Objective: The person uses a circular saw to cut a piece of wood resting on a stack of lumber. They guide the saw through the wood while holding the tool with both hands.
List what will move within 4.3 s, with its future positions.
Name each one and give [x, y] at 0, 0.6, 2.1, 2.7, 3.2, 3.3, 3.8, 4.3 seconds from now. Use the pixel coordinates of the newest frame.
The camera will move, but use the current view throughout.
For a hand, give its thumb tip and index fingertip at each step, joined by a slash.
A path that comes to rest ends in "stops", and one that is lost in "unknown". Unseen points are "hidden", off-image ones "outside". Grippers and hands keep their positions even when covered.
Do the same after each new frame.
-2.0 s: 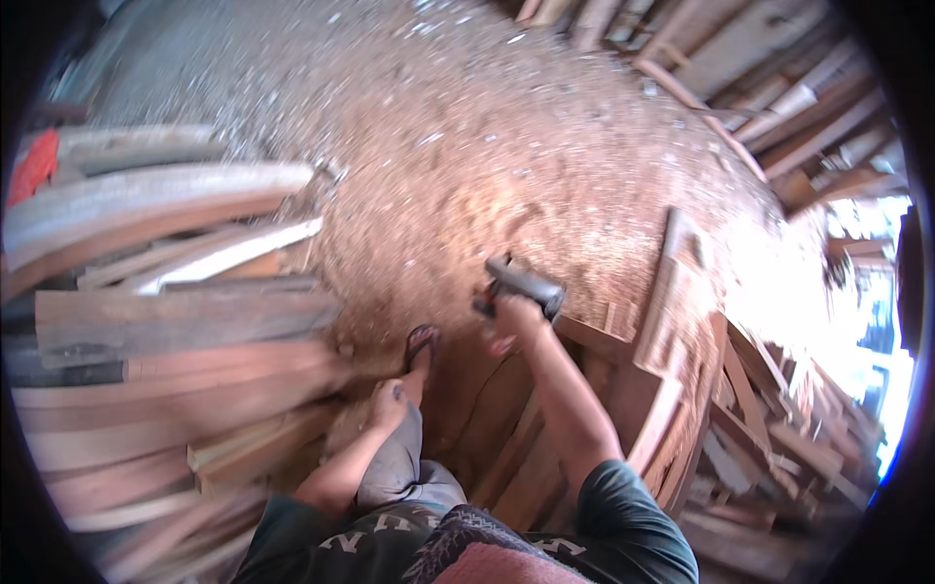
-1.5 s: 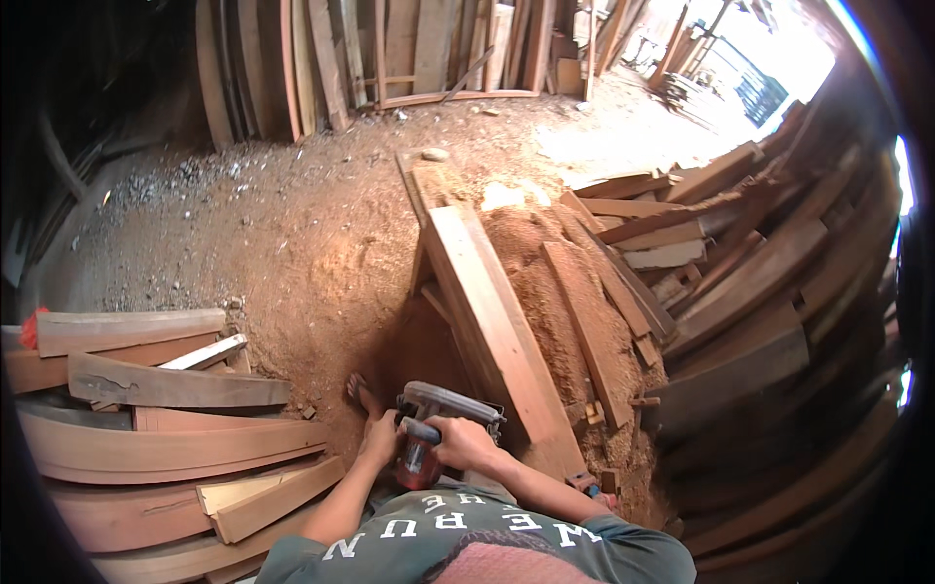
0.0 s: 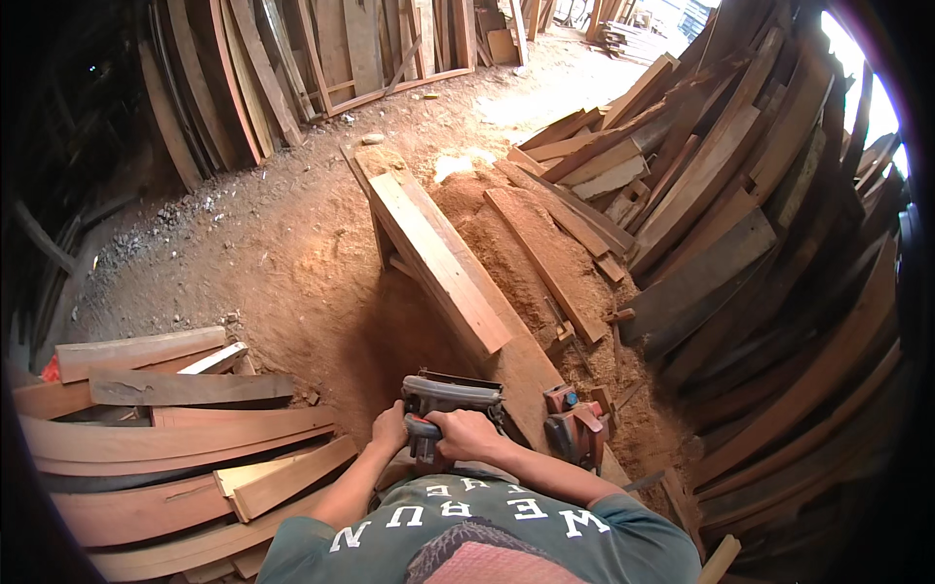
red and gray circular saw: [443, 416] [476, 430] [481, 424] [465, 421] [457, 428] [455, 433] [489, 426] [466, 439]
left hand: [411, 418]/[402, 411] [421, 437]/[398, 435] [446, 411]/[437, 406] [428, 410]/[428, 381] [440, 355]/[426, 328] [447, 344]/[435, 325] [441, 407]/[438, 387] [413, 424]/[416, 417]
right hand: [444, 443]/[430, 422] [490, 460]/[474, 439] [490, 465]/[476, 438] [472, 470]/[457, 442] [464, 474]/[453, 444] [463, 476]/[453, 446] [492, 462]/[494, 438] [477, 461]/[473, 439]

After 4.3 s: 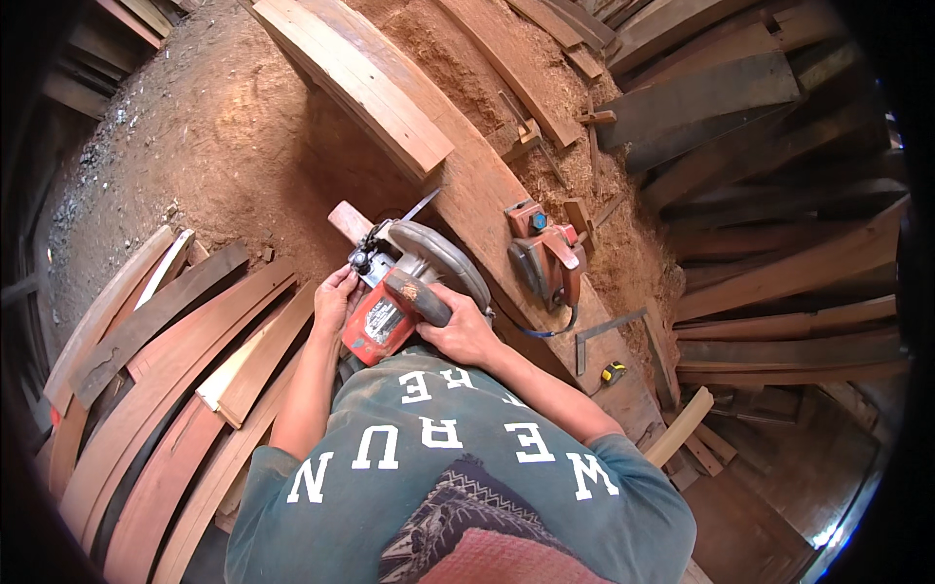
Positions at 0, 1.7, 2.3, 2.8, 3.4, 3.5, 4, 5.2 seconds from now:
red and gray circular saw: [409, 288] [446, 246] [460, 220] [466, 216] [462, 199] stops
left hand: [352, 273]/[355, 263] [385, 225]/[378, 222] [401, 206]/[396, 198] [408, 199]/[401, 195] [406, 179]/[404, 175] [407, 178]/[405, 176] [406, 173]/[408, 177] [421, 181]/[415, 180]
right hand: [418, 327]/[411, 297] [455, 291]/[454, 259] [467, 254]/[469, 231] [474, 246]/[478, 227] [472, 228]/[474, 208] [473, 229]/[476, 209] [473, 232]/[471, 212] [479, 238]/[477, 219]

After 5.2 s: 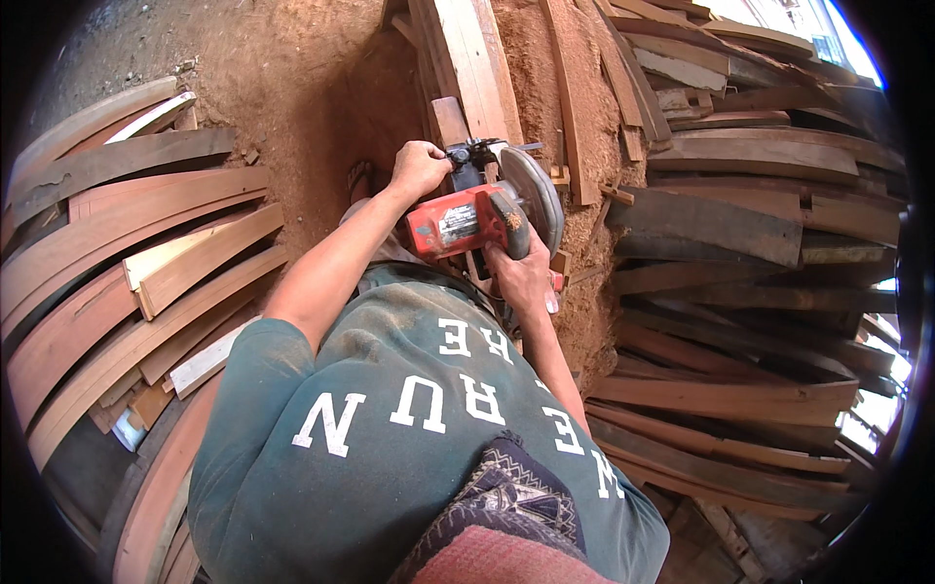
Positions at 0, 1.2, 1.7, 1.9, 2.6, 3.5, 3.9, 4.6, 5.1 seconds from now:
left hand: [449, 167]/[442, 163] [442, 161]/[440, 158] [442, 162]/[439, 158] [444, 163]/[440, 159] [440, 162]/[437, 158] [465, 158]/[456, 147] [460, 159]/[450, 143] [460, 160]/[437, 151] [451, 161]/[441, 146]

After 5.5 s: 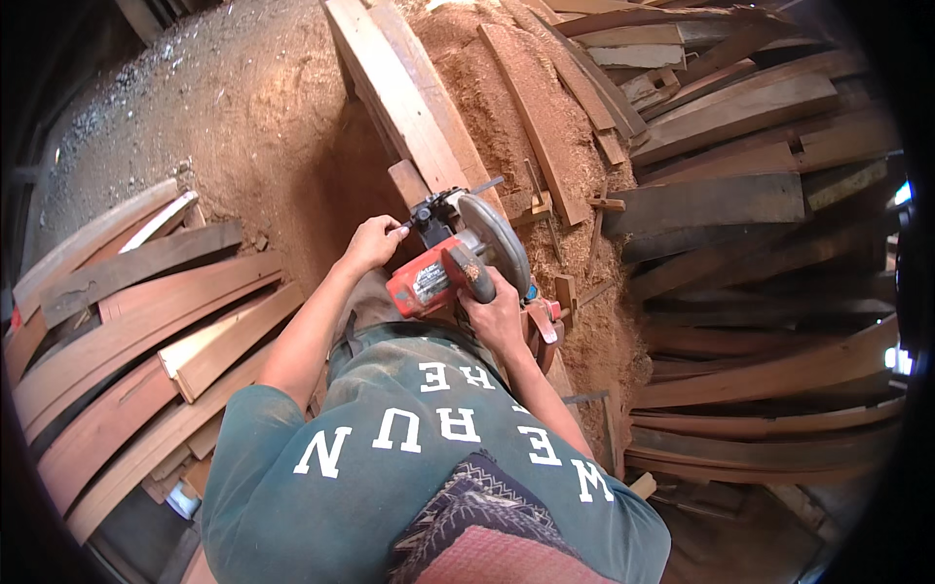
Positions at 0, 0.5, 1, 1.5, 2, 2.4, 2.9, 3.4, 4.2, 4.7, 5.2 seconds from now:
red and gray circular saw: [457, 258] [459, 256] [456, 252] [473, 297] [469, 277] [464, 263] [457, 258] [464, 274] [469, 294] [469, 289] [466, 287]
left hand: [406, 228]/[397, 231] [406, 225]/[404, 239] [403, 221]/[401, 235] [419, 266]/[419, 281] [415, 247]/[416, 261] [408, 229]/[407, 244] [401, 221]/[401, 236] [410, 249]/[407, 261] [437, 257]/[420, 249] [433, 245]/[413, 249] [416, 254]/[410, 250]
right hand: [461, 291]/[468, 273] [463, 289]/[469, 275] [459, 285]/[465, 268] [475, 328]/[480, 309] [473, 310]/[480, 296] [467, 295]/[473, 280] [461, 286]/[467, 271] [468, 306]/[475, 284] [473, 332]/[477, 307] stops

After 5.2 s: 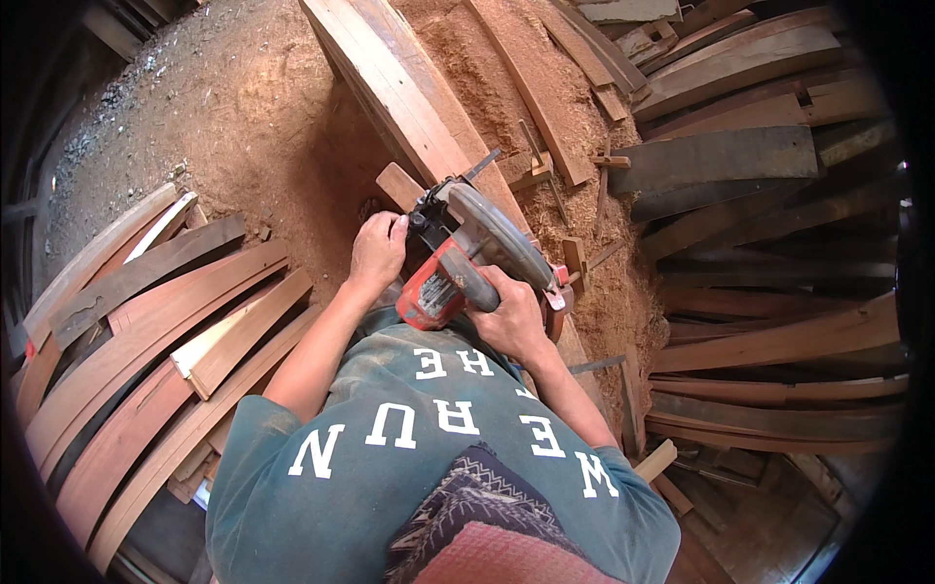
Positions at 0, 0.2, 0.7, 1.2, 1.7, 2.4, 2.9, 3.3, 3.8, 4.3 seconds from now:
red and gray circular saw: [462, 257] [461, 255] [462, 254] [462, 252] [461, 252] [460, 237] [456, 236] [452, 236] [414, 227] [361, 247]
left hand: [409, 227]/[402, 223] [409, 239]/[404, 231] [407, 235]/[404, 230] [407, 234]/[404, 229] [407, 235]/[402, 228] [429, 199]/[414, 193] [425, 199]/[411, 190] [395, 208]/[385, 207] [350, 262]/[389, 265] [314, 235]/[302, 241]
right hand: [470, 301]/[471, 274] [469, 299]/[469, 272] [469, 297]/[468, 270] [469, 295]/[470, 268] [469, 294]/[469, 268] [468, 273]/[472, 252] [461, 271]/[466, 249] [449, 271]/[454, 243] [389, 279]/[386, 248] [345, 289]/[338, 251]

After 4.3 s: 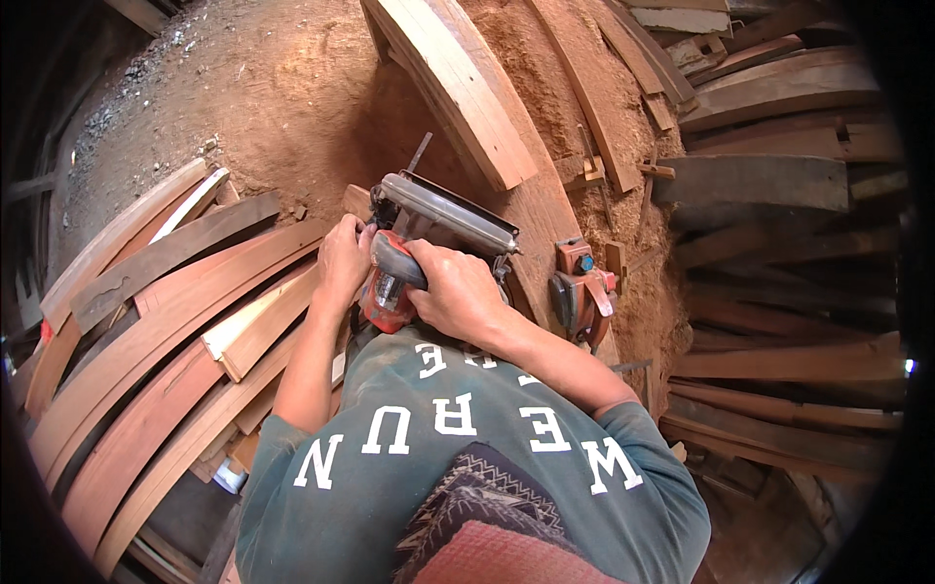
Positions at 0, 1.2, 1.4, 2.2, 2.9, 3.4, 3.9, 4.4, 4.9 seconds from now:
red and gray circular saw: [428, 245] [359, 212] [343, 216] [344, 225] [353, 211] [395, 225] [519, 238] [524, 239] [514, 228]
left hand: [374, 227]/[359, 232] [297, 219]/[346, 221] [307, 223]/[335, 227] [318, 229]/[319, 238] [350, 246]/[350, 224] [339, 255]/[342, 253] [468, 212]/[457, 194] [485, 205]/[477, 192] [454, 199]/[447, 212]
right hand: [418, 290]/[411, 251] [319, 259]/[321, 238] [326, 274]/[310, 238] [383, 254]/[394, 197] [332, 235]/[344, 209] [374, 257]/[385, 227] [519, 273]/[524, 250] [528, 272]/[532, 251] [520, 260]/[525, 240]

